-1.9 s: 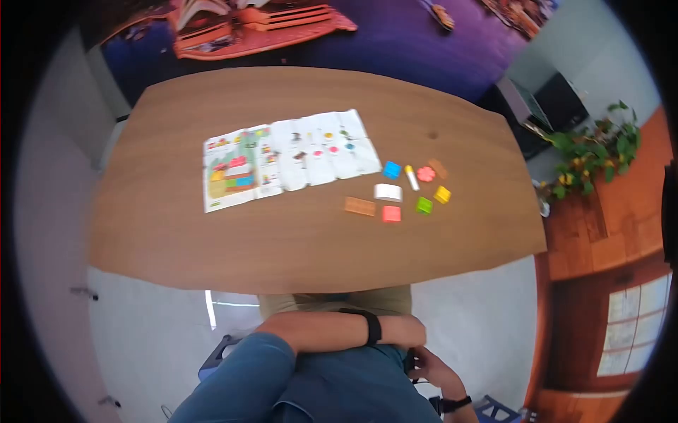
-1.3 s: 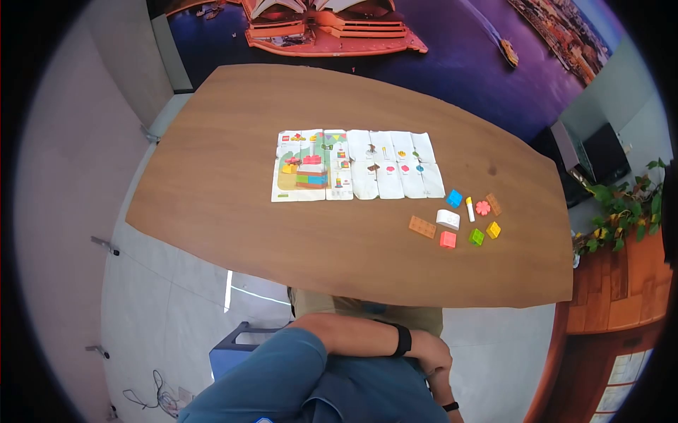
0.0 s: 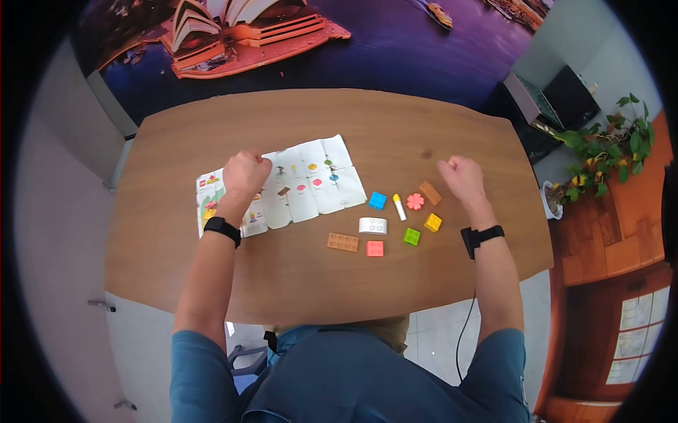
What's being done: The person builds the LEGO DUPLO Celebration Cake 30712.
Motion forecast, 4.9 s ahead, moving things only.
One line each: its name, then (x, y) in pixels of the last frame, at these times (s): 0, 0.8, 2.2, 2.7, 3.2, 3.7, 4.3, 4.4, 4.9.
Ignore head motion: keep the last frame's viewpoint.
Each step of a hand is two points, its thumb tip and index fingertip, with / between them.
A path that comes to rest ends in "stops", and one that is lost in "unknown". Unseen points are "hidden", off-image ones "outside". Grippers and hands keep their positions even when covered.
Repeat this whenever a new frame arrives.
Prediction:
coral pink square brick: (375, 249) (375, 249) (375, 249) (378, 244) (388, 232) (388, 235) (388, 239) (388, 239) (381, 246)
left hand: (260, 160)/(259, 163) (261, 162)/(259, 166) (333, 256)/(335, 233) stops
right hand: (441, 162)/(450, 174) (431, 160)/(440, 170) (408, 233)/(408, 228) (380, 254)/(378, 243) (393, 234)/(393, 227) (377, 229)/(376, 219) (398, 218)/(397, 213) (397, 227)/(397, 221) (385, 252)/(387, 243)

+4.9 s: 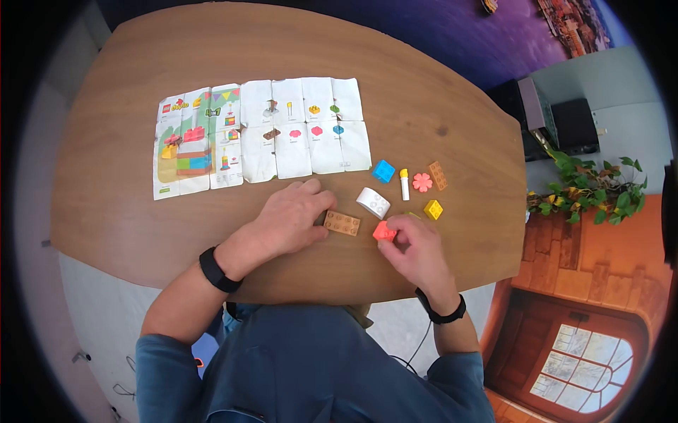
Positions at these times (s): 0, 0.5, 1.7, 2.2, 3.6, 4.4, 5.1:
brown 2x4 plate: (342, 223) (342, 226) (342, 225) (327, 222) (348, 227) stops
blue square brick: (383, 171) (383, 171) (383, 167) (337, 220) stops
coral pink square brick: (383, 232) (372, 230) (379, 225) hidden (375, 236) (379, 244) (378, 247)
right hand: (385, 239)/(389, 228) (375, 241)/(377, 221) (388, 174)/(389, 167) (343, 231)/(345, 222) (374, 246)/(382, 219) (380, 254)/(385, 228) (381, 260)/(379, 232)

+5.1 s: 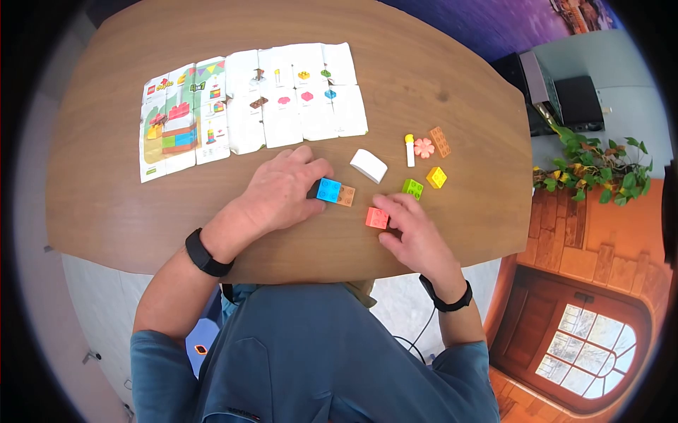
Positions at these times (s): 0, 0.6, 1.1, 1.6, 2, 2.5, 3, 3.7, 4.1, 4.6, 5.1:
coral pink square brick: (377, 218) (361, 203) (345, 198) (343, 196) (343, 197) (339, 206) (342, 197) stops
white rounded brick: (369, 165) (369, 165) (369, 165) (369, 165) (370, 166) (340, 193) (354, 177) (362, 171) stops
right hand: (382, 232)/(378, 201) (365, 213)/(368, 197) (348, 209)/(349, 198) (386, 185)/(389, 169) (378, 177)/(381, 160) (352, 207)/(350, 185) (361, 194)/(363, 164) (369, 184)/(370, 166) (446, 140)/(454, 131) (445, 145)/(453, 132) (433, 146)/(441, 133)

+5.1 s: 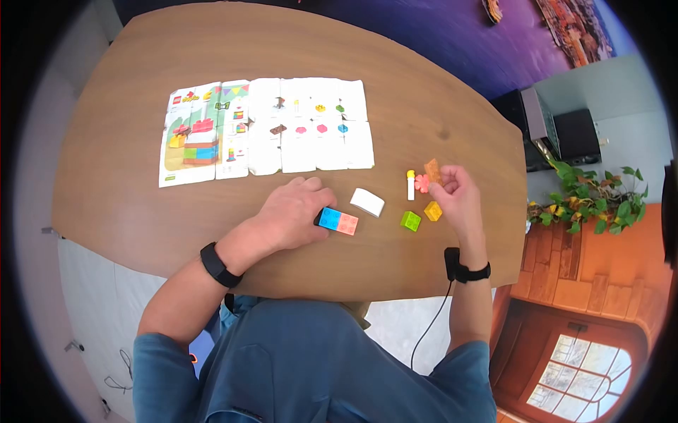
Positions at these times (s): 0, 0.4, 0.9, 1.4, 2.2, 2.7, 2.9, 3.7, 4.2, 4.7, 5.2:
brown 2x4 plate: (433, 171) (387, 168) (388, 167) (388, 167) (388, 167) (388, 167) (388, 167) (388, 166) (343, 219) (339, 221) (347, 207)
white rounded brick: (368, 202) (368, 202) (366, 202) (334, 224) (342, 210) (337, 217) (339, 216) (339, 217) (325, 213) (325, 215) (338, 216)
right hand: (432, 181)/(440, 170) (391, 177)/(399, 169) (369, 213)/(373, 190) (339, 238)/(336, 215) (356, 225)/(352, 194) (384, 215)/(382, 192) (429, 207)/(428, 192) (396, 179)/(400, 170) (357, 232)/(351, 209) (352, 231)/(344, 211) (356, 223)/(353, 201)

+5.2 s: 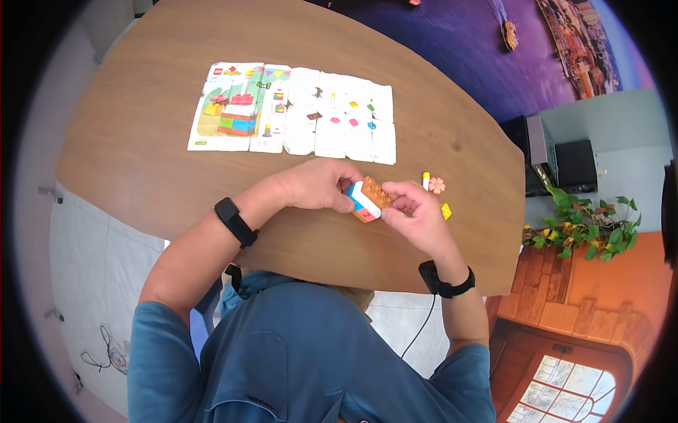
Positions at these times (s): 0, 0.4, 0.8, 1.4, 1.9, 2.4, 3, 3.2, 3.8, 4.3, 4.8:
brown 2x4 plate: (375, 192) (374, 195) (374, 197) (372, 199) (369, 198) (371, 201) (373, 203) (370, 203) (371, 203) (362, 204) (361, 206)
lime green square brick: (425, 215) (425, 215) (425, 215) (419, 217) (391, 200) (414, 223) (413, 220) (412, 219) (412, 219) (370, 197) (368, 197)
left hand: (346, 211)/(358, 189) (356, 206)/(366, 180) (359, 206)/(367, 181) (354, 207)/(366, 182) (363, 210)/(369, 188) (355, 207)/(364, 186) (354, 209)/(362, 189) (353, 208)/(365, 187) (347, 208)/(363, 180) (349, 209)/(358, 190) (354, 214)/(369, 186)
right hand: (382, 208)/(380, 188) (385, 206)/(383, 185) (450, 214)/(450, 205) (420, 225)/(423, 215) (392, 210)/(395, 195) (413, 230)/(417, 217) (376, 217)/(382, 192) (417, 218)/(426, 199) (411, 230)/(418, 213) (374, 208)/(378, 188) (376, 209)/(379, 191)

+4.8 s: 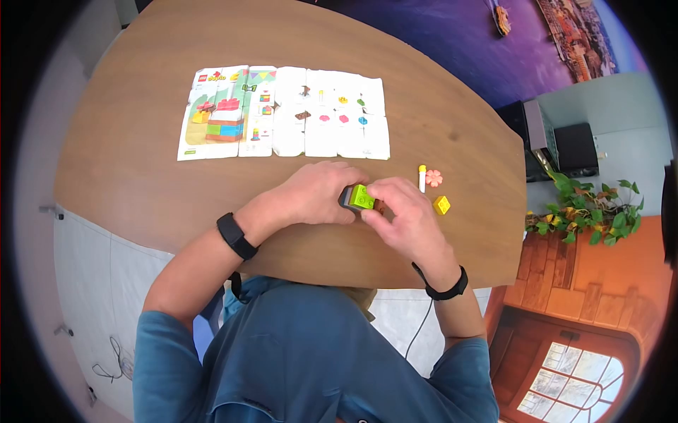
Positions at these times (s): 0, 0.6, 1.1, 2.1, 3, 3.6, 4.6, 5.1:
brown 2x4 plate: (355, 205) (379, 207) (377, 208) hidden hidden hidden hidden hidden
yellow square brick: (442, 205) (443, 205) (395, 211) (384, 209) (384, 209) (381, 203) stops
left hand: (349, 214)/(362, 184) (364, 213)/(370, 188) (359, 215)/(368, 189) (361, 214)/(369, 191) (360, 215)/(369, 190) (357, 210)/(366, 184) (369, 207)/(368, 189) (356, 207)/(365, 181)
right hand: (370, 208)/(372, 190) (439, 209)/(446, 194) (395, 221)/(401, 198) (402, 210)/(405, 193) (434, 189)/(437, 173) (437, 185)/(445, 169) (387, 209)/(384, 182) (433, 185)/(436, 167)

